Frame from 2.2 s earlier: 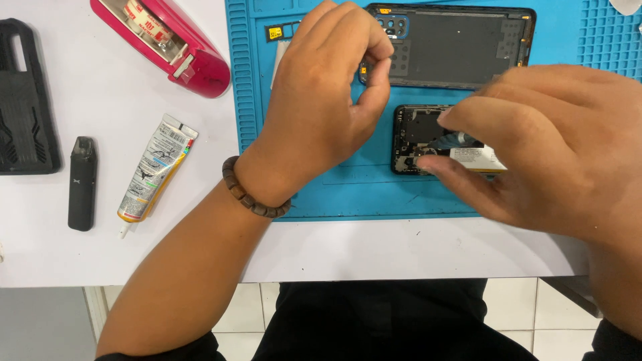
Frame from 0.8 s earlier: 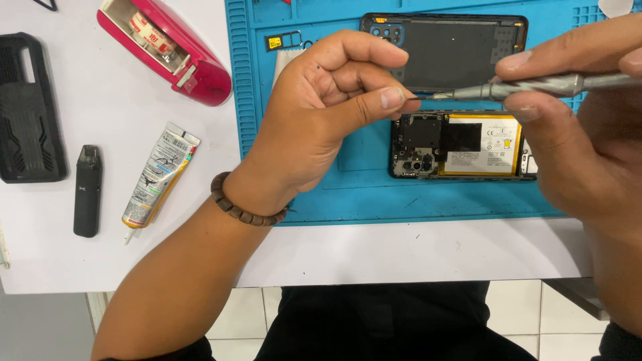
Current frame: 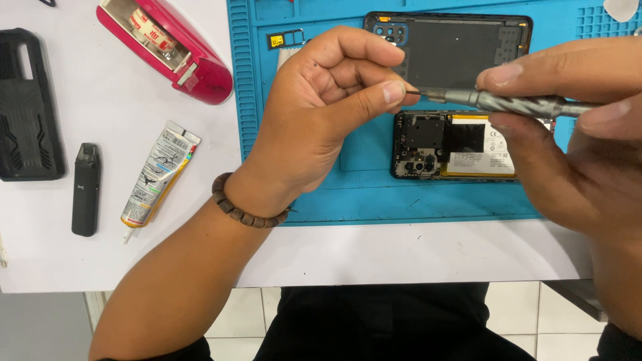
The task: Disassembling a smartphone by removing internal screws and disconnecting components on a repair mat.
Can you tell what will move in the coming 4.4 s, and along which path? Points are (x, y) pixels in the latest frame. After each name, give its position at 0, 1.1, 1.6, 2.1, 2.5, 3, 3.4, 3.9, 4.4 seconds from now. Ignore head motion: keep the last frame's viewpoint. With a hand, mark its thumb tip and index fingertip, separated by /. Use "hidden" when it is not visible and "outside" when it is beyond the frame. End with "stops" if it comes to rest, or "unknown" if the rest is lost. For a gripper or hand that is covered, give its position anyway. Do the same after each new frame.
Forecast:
silver precision screwdriver: (522, 103) (464, 136) (452, 145) (436, 156) (446, 158) (436, 159) (422, 160) (432, 160) (557, 68)
left hand: (398, 90)/(393, 60) (371, 72)/(371, 60) (366, 77)/(369, 67) (364, 68)/(364, 57) (369, 58)/(359, 66) (376, 53)/(369, 64) (366, 60)/(374, 67) (365, 58)/(374, 68) (404, 100)/(397, 59)
right hand: (504, 118)/(589, 122) (443, 139)/(452, 120) (430, 161)/(437, 159) (437, 150)/(436, 140) (414, 160)/(444, 143) (430, 150)/(437, 142) (434, 150)/(438, 152) (410, 165)/(434, 146) (545, 67)/(533, 50)

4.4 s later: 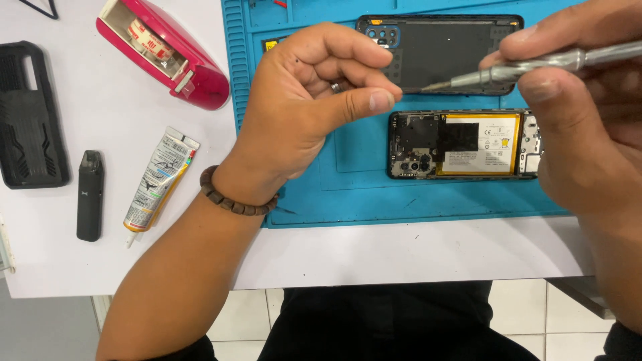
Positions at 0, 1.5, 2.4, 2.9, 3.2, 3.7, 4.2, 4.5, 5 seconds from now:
silver precision screwdriver: (542, 64) (515, 119) (433, 156) (448, 149) (527, 91) (529, 96) (534, 95) (534, 88) (530, 93)
left hand: (391, 100)/(383, 59) (374, 71)/(377, 50) (362, 63)/(360, 58) (348, 71)/(357, 61) (418, 144)/(402, 113) (408, 117)/(399, 124) (406, 110)/(402, 116) (406, 110)/(417, 105) (401, 99)/(409, 96)
right hand: (529, 64)/(518, 47) (482, 119)/(550, 69) (417, 161)/(429, 138) (433, 154)/(446, 133) (518, 80)/(500, 75) (522, 90)/(503, 81) (535, 88)/(511, 77) (570, 81)/(530, 60) (516, 102)/(614, 62)

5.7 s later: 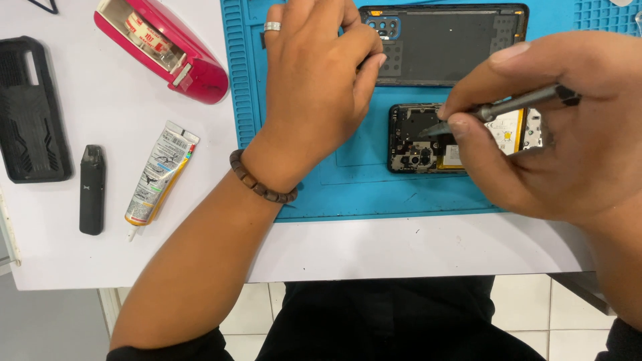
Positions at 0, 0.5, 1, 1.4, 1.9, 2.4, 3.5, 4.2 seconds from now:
silver precision screwdriver: (497, 108) (450, 144) (441, 146) (426, 148) (404, 151) hidden hidden (540, 82)
left hand: (377, 53)/(367, 65) (369, 39)/(361, 56) (361, 59)/(373, 19) (362, 55)/(375, 26) (359, 65)/(373, 34) (360, 64)/(376, 45) (383, 77)/(371, 44) (382, 84)/(378, 51)
right hand: (458, 116)/(507, 56) (428, 146)/(432, 131) (422, 146)/(429, 123) (383, 179)/(417, 150) (392, 173)/(413, 157) (398, 153)/(430, 154) (393, 159)/(432, 150) (546, 88)/(522, 54)

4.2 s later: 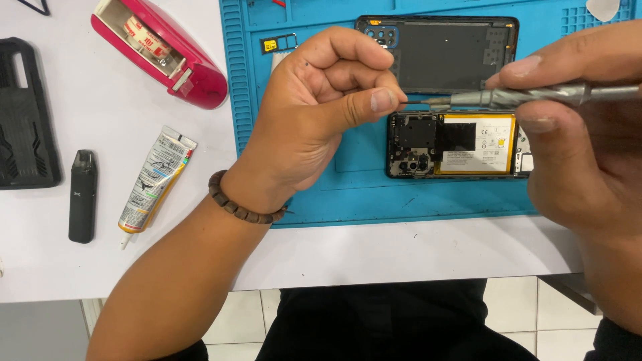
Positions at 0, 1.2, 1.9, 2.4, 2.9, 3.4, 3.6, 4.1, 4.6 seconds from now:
silver precision screwdriver: (537, 96) (430, 168) (418, 172) hidden hidden hidden hidden hidden (548, 65)
left hand: (387, 97)/(383, 64) (374, 78)/(367, 69) (372, 81)/(364, 70) (351, 74)/(355, 63) (355, 58)/(349, 73) (363, 71)/(351, 77) (361, 69)/(354, 75) (364, 52)/(365, 60) (393, 96)/(388, 35)
right hand: (543, 103)/(519, 69) (427, 164)/(451, 158) (422, 167)/(433, 165) (410, 175)/(441, 171) (401, 189)/(422, 162) (401, 178)/(437, 173) (421, 174)/(420, 172) (413, 176)/(427, 168) (544, 68)/(535, 48)

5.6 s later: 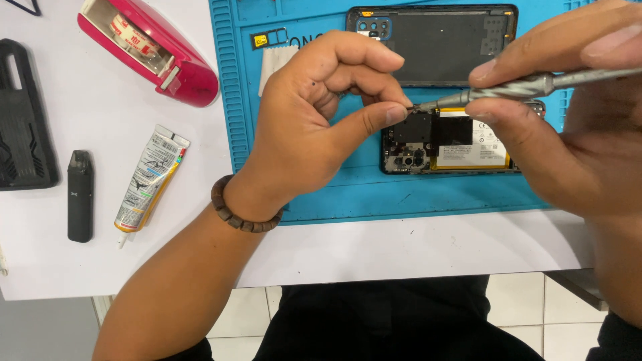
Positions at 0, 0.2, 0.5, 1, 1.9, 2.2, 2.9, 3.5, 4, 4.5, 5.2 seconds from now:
silver precision screwdriver: (527, 87) (528, 102) (480, 141) (466, 147) hidden hidden hidden hidden (446, 160) (554, 78) (552, 78)
black phone back cover: (431, 46) (431, 46) (431, 46) (431, 46) (431, 46) (431, 46) (431, 46) (422, 62) (431, 48) stops
left hand: (403, 107)/(392, 63) (404, 111)/(400, 58) (354, 56)/(357, 37) (347, 57)/(347, 40) (351, 56)/(341, 63) (348, 59)/(346, 74) (328, 68)/(313, 66) (348, 55)/(350, 77) (355, 62)/(357, 65) (399, 103)/(393, 27) (400, 104)/(399, 59)
right hand: (476, 105)/(578, 54) (489, 111)/(553, 65) (454, 150)/(466, 142) (439, 148)/(454, 140) (450, 172)/(460, 175) (484, 151)/(481, 184) (473, 164)/(455, 177) (454, 154)/(470, 184) (428, 179)/(443, 140) (571, 70)/(547, 50) (534, 81)/(631, 47)

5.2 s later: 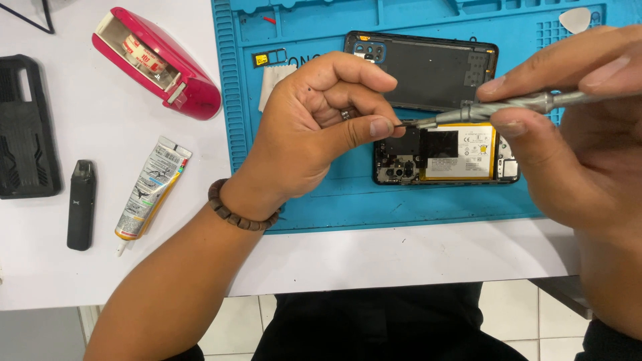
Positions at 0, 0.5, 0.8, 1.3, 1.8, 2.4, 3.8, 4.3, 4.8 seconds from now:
silver precision screwdriver: (522, 105) (496, 115) (455, 160) (417, 177) (412, 183) (411, 184) hidden hidden hidden
left hand: (389, 126)/(388, 86) (394, 132)/(394, 97) (370, 104)/(372, 85) (374, 109)/(372, 83) (390, 155)/(388, 95) (378, 159)/(396, 103) (384, 127)/(395, 73) (368, 108)/(373, 43) (371, 114)/(373, 50)
right hand: (507, 107)/(583, 82) (477, 126)/(538, 100) (456, 173)/(487, 146) (420, 177)/(432, 169) (398, 196)/(435, 183) (417, 192)/(436, 190) unknown

